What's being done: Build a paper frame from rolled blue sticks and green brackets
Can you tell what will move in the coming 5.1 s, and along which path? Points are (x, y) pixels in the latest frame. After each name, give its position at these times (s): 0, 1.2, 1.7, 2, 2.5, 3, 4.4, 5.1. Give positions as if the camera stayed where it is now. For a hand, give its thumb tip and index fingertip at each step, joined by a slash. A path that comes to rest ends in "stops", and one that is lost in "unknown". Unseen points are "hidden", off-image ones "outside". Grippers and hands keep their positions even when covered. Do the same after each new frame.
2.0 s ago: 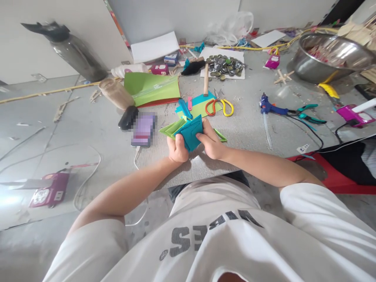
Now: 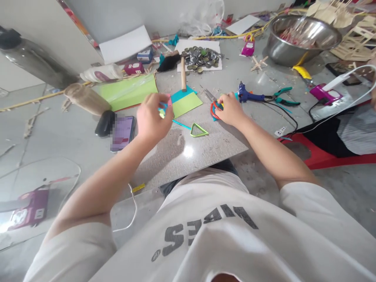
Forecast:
blue and green paper scraps: (222, 108) (231, 102) stops
rolled blue paper stick: (182, 125) (178, 124) (178, 134) (178, 134) (179, 140) (186, 147) (183, 141) (182, 140)
green paper triangle bracket: (163, 112) (168, 131) (163, 131) (157, 124) (164, 128) (168, 131) stops
left hand: (170, 111)/(170, 104) (169, 138)/(170, 143) (163, 137)/(166, 140) (161, 133)/(162, 134) (164, 134)/(163, 134) (165, 135)/(168, 136) (167, 136)/(167, 136) (166, 138)/(163, 137)
right hand: (218, 111)/(215, 105) (178, 130)/(180, 133) (183, 130)/(184, 139) (181, 133)/(180, 138) (184, 145)/(171, 142) (185, 150)/(175, 147) (183, 145)/(176, 142) (184, 143)/(176, 141)

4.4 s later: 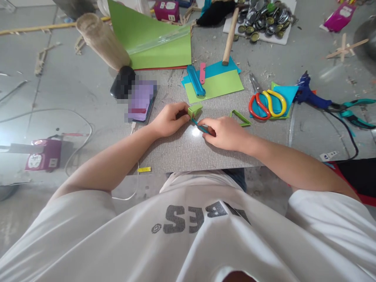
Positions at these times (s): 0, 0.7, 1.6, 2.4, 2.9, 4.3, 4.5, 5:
rolled blue paper stick: (204, 130) (203, 129) (210, 122) (212, 114) (216, 106) (202, 118) stops
green paper triangle bracket: (194, 113) (191, 111) (185, 107) (197, 98) (205, 106) stops
left hand: (189, 119)/(188, 119) (186, 120)/(183, 119) (187, 115)/(180, 111) (187, 104)/(187, 94) (192, 112)/(193, 102) (196, 118)/(194, 121) (197, 118)/(195, 122) (202, 119)/(196, 122)
right hand: (204, 135)/(196, 129) (205, 132)/(195, 127) (213, 128)/(207, 125) (213, 118)/(211, 116) (217, 108)/(214, 108) (205, 119)/(204, 122) (204, 120)/(204, 123) (200, 122)/(202, 125)

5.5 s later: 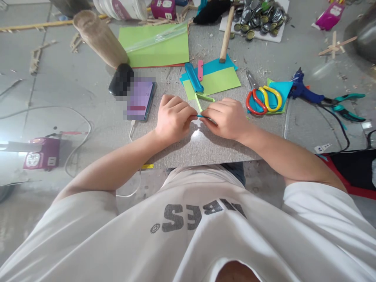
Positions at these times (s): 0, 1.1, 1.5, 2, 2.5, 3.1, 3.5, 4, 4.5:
rolled blue paper stick: (201, 116) (202, 119) (205, 115) (207, 110) (231, 111) (203, 138) (202, 140) (197, 139) (197, 139)
green paper triangle bracket: (203, 102) (203, 102) (203, 102) (203, 102) (204, 104) (193, 100) (205, 111) (208, 111) (205, 115)
left hand: (196, 112)/(192, 119) (201, 117)/(191, 121) (191, 112)/(185, 117) (191, 110)/(183, 114) (188, 111)/(194, 101) (188, 107)/(185, 109) (204, 119)/(198, 120) (202, 122)/(199, 124) (200, 121)/(196, 114)
right hand: (199, 118)/(200, 120) (198, 122)/(208, 123) (204, 118)/(213, 119) (210, 111)/(206, 111) (229, 112)/(229, 119) (202, 165)/(207, 149) (200, 147)/(201, 142) (209, 116)/(214, 111) (209, 115)/(209, 116)

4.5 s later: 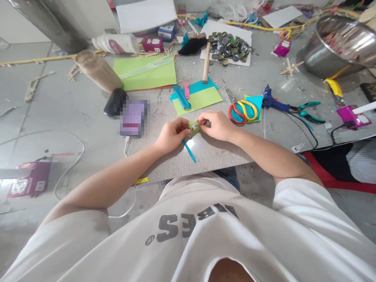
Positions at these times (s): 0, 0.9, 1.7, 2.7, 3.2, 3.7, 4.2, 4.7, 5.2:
rolled blue paper stick: (189, 150) (189, 150) (189, 150) (189, 150) (189, 150) (189, 150) (189, 150) (184, 139) (184, 136)
green paper triangle bracket: (194, 128) (196, 131) (194, 130) (193, 130) (193, 131) (193, 130) (188, 123) (157, 104) (170, 111)
blue hot glue gun: (271, 100) hidden (212, 135) (208, 135) (211, 139) (267, 111) (267, 101) (271, 106) (271, 106)
left hand: (190, 133)/(186, 128) (187, 132)/(185, 133) (185, 134)/(185, 135) (186, 134)/(183, 135) (184, 134)/(184, 136) (182, 135)/(185, 136) (188, 124)/(182, 127) (161, 103)/(154, 110) (174, 112)/(165, 115)

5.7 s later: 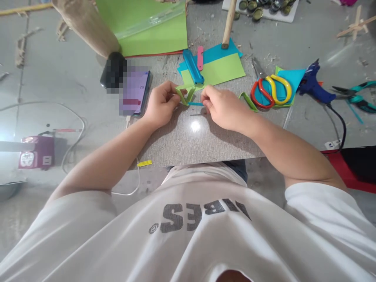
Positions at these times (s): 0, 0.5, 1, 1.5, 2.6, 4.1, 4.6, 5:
rolled blue paper stick: (203, 104) (194, 108) (189, 112) (192, 116) (200, 128) (204, 126) (209, 127) (212, 127)
green paper triangle bracket: (186, 96) (187, 100) (186, 102) (185, 101) (181, 101) (181, 102) (194, 105) (197, 104)
left hand: (185, 97)/(177, 96) (188, 103)/(179, 103) (186, 109)/(181, 102) (186, 109)/(181, 102) (185, 117)/(182, 105) (183, 117)/(176, 108) (185, 117)/(181, 106) (193, 113)/(186, 98)
right hand: (206, 102)/(196, 104) (199, 108)/(193, 110) (197, 117)/(191, 120) (194, 118)/(186, 119) (193, 119)/(182, 114) (193, 120)/(187, 115) (208, 100)/(206, 100) (230, 130)/(227, 130)

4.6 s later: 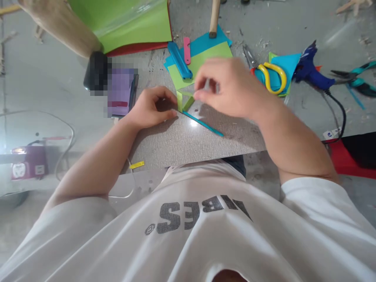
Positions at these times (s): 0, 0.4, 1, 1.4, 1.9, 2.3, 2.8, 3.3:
green paper triangle bracket: (185, 102) (188, 101) (179, 106) (172, 104) (172, 103) (175, 104) (169, 110) (169, 110)
green paper triangle bracket: (236, 96) (236, 96) (237, 102) (231, 107) (227, 117) (214, 120) (220, 118) (218, 115)
left hand: (177, 115)/(172, 104) (184, 111)/(176, 96) (197, 129)/(206, 127) (193, 119)/(192, 127) (193, 121)/(198, 124) (197, 124)/(203, 124) (194, 127)/(200, 129) (198, 127)/(204, 128)
right hand: (197, 96)/(195, 97) (223, 126)/(220, 126) (242, 109)/(233, 113) (241, 114)/(234, 116) (237, 119)/(229, 129) (220, 118)/(213, 126) (211, 129)/(218, 129) (211, 125)/(217, 131)

